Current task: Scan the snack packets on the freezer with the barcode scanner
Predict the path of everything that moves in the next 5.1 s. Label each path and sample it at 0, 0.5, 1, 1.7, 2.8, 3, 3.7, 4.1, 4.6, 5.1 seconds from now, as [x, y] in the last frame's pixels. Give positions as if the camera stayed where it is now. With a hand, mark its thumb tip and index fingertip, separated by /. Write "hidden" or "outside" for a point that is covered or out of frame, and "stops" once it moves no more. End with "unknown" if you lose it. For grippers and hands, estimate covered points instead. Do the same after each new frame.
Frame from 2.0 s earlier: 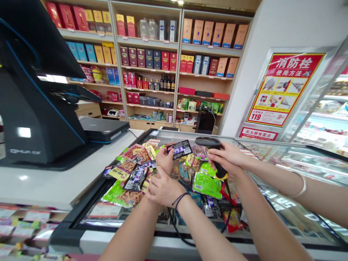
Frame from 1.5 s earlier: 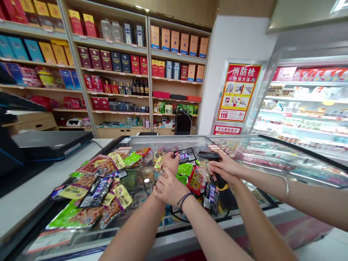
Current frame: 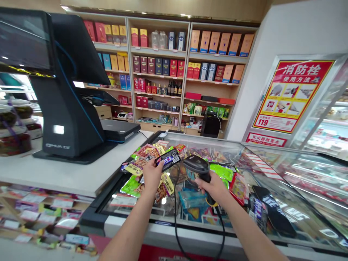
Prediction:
black barcode scanner: [198, 167] [188, 172] [189, 172] [242, 164] [255, 176] [241, 170] [208, 175] [204, 165] [197, 157] [195, 165]
black and purple snack packet: [168, 159] [164, 161] [165, 161] [223, 149] [234, 167] stops
yellow-topped snack packet: hidden hidden hidden hidden hidden hidden [153, 152] [155, 153] [169, 145] [171, 148]
left hand: [163, 161]/[162, 163] [157, 163]/[156, 165] [159, 163]/[157, 166] [214, 150]/[211, 150] [202, 159]/[201, 155] [169, 156]/[166, 151] [155, 158]/[157, 150] [154, 156]/[159, 150] [170, 146]/[168, 145] [173, 156]/[168, 152]
right hand: [194, 180]/[199, 179] [185, 187]/[189, 184] [186, 185]/[190, 183] [237, 172]/[241, 176] [249, 183]/[254, 191] [236, 179]/[238, 182] [203, 188]/[208, 190] [199, 176]/[204, 179] [194, 168]/[197, 168] [192, 175]/[195, 174]

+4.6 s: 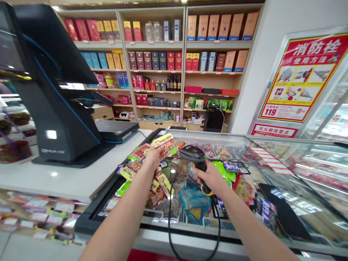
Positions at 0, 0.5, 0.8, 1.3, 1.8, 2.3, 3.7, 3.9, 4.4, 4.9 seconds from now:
black barcode scanner: [195, 157] [193, 165] [193, 165] [196, 163] [227, 163] [273, 171] [232, 177] [222, 184] [196, 170] [184, 167]
yellow-topped snack packet: [165, 144] [167, 148] [165, 149] [170, 147] [198, 144] [230, 152] [231, 160] stops
black and purple snack packet: [145, 176] [145, 176] [145, 176] [145, 176] [145, 176] [145, 176] [145, 176] [145, 176] [156, 153] [160, 155]
left hand: [167, 146]/[165, 144] [170, 156]/[165, 152] [168, 156]/[165, 153] [173, 155]/[169, 152] [202, 152]/[197, 148] [231, 157]/[228, 154] [149, 180]/[152, 169] [147, 175]/[152, 167] [153, 151]/[148, 149] [153, 155]/[152, 158]
right hand: [191, 169]/[195, 168] [190, 177]/[194, 175] [190, 177]/[194, 176] [192, 176]/[197, 178] [222, 174]/[226, 176] [265, 180]/[266, 183] [226, 190]/[233, 197] [218, 198]/[224, 204] [192, 184]/[197, 186] [181, 179]/[186, 178]

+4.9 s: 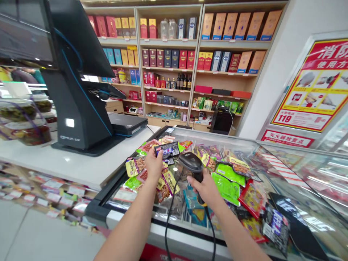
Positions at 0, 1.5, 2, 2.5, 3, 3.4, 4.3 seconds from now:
black barcode scanner: [192, 165] [201, 159] [202, 158] [217, 157] [273, 171] [296, 180] [255, 174]
black and purple snack packet: [167, 150] [173, 146] [174, 145] [189, 144] [233, 151] [241, 159] hidden
left hand: [161, 150]/[160, 153] [168, 147]/[168, 146] [168, 147]/[168, 146] [183, 144]/[181, 147] [225, 149]/[224, 151] [232, 154]/[230, 155] [163, 154]/[161, 151]
right hand: [188, 177]/[193, 176] [197, 168]/[201, 170] [197, 169]/[203, 172] [212, 168]/[217, 173] [265, 177]/[267, 183] [285, 184]/[282, 186] [245, 182]/[248, 187]

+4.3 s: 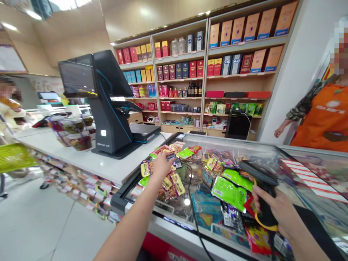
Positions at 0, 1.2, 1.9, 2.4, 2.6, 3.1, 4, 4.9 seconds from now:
black barcode scanner: [261, 180] [203, 158] [201, 167] [203, 164] [196, 166] [199, 168] [201, 165] [262, 166]
yellow-topped snack packet: [148, 168] [174, 150] [177, 152] [176, 147] [175, 148] [176, 149] [177, 149] hidden
left hand: [172, 158]/[170, 156] [168, 146]/[168, 148] [174, 154]/[175, 152] [178, 153]/[174, 150] [176, 152]/[174, 151] [178, 154]/[173, 156] [180, 156]/[174, 157] unknown
right hand: [249, 187]/[255, 193] [197, 170]/[203, 171] [196, 177]/[201, 178] [197, 175]/[203, 176] [192, 178]/[198, 178] [194, 179]/[200, 179] [197, 176]/[202, 178] [253, 172]/[257, 177]

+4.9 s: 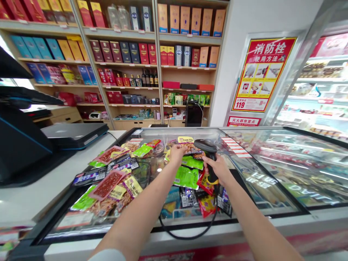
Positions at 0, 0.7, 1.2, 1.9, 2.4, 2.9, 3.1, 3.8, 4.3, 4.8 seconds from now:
black barcode scanner: [207, 149] [213, 154] [195, 152] [171, 149] [160, 160] [158, 166] stops
red snack packet: [108, 184] [108, 184] [112, 172] [118, 156] [130, 154] [132, 152] [131, 151] [130, 153] stops
right hand: [201, 157]/[205, 160] [206, 160]/[210, 163] [188, 161]/[193, 165] [163, 160]/[171, 164] [155, 174]/[162, 172] [154, 180]/[157, 175] [154, 181]/[157, 176] [154, 180]/[161, 178] stops

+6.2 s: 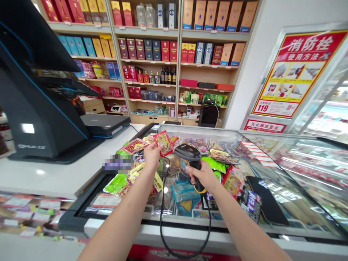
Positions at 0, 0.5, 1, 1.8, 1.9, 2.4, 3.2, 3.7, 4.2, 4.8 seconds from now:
black barcode scanner: [189, 155] [236, 147] [253, 151] [227, 151] [221, 151] [198, 155] [182, 151] [181, 159] stops
red snack packet: [164, 144] [221, 141] [234, 151] [221, 158] stops
yellow-topped snack packet: hidden [139, 186] [139, 186] [139, 186] [139, 186] [133, 187] [154, 140] stops
left hand: [165, 144]/[162, 144] [211, 142]/[205, 142] [222, 151]/[219, 146] [168, 165]/[165, 155] [150, 174]/[147, 162] [129, 197]/[132, 185] [158, 144]/[155, 144] [156, 146]/[155, 144] [156, 146]/[155, 148] [157, 146]/[155, 147]
right hand: [186, 167]/[191, 169] [229, 156]/[231, 160] [246, 159]/[245, 162] [220, 161]/[223, 168] [214, 161]/[218, 168] [192, 168]/[197, 172] [176, 166]/[183, 164] [177, 171]/[183, 170] [178, 174]/[181, 174] [178, 173]/[181, 173]

